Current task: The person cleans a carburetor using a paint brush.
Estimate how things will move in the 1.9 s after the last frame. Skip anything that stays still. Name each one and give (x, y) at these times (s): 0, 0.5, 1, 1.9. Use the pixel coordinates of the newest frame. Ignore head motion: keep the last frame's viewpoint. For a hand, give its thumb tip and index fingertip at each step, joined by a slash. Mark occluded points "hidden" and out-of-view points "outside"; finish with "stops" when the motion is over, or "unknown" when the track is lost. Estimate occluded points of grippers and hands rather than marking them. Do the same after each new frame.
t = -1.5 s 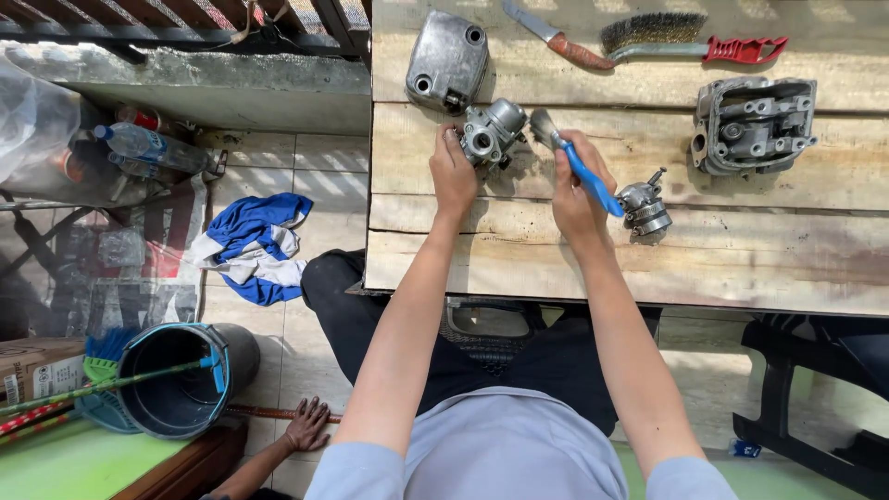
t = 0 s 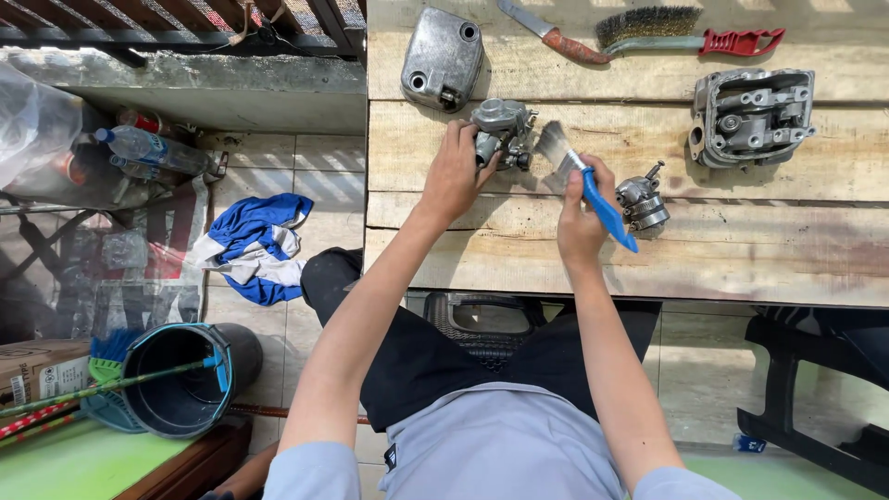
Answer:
blue-handled paint brush: (589, 186) (582, 114) (583, 111) (591, 119)
left hand: (498, 155)/(476, 127) (496, 158)/(480, 143) (496, 159)/(476, 143) (485, 150)/(474, 150)
right hand: (574, 173)/(579, 159) (561, 107)/(560, 108) (557, 102)/(556, 101) (567, 102)/(563, 101)

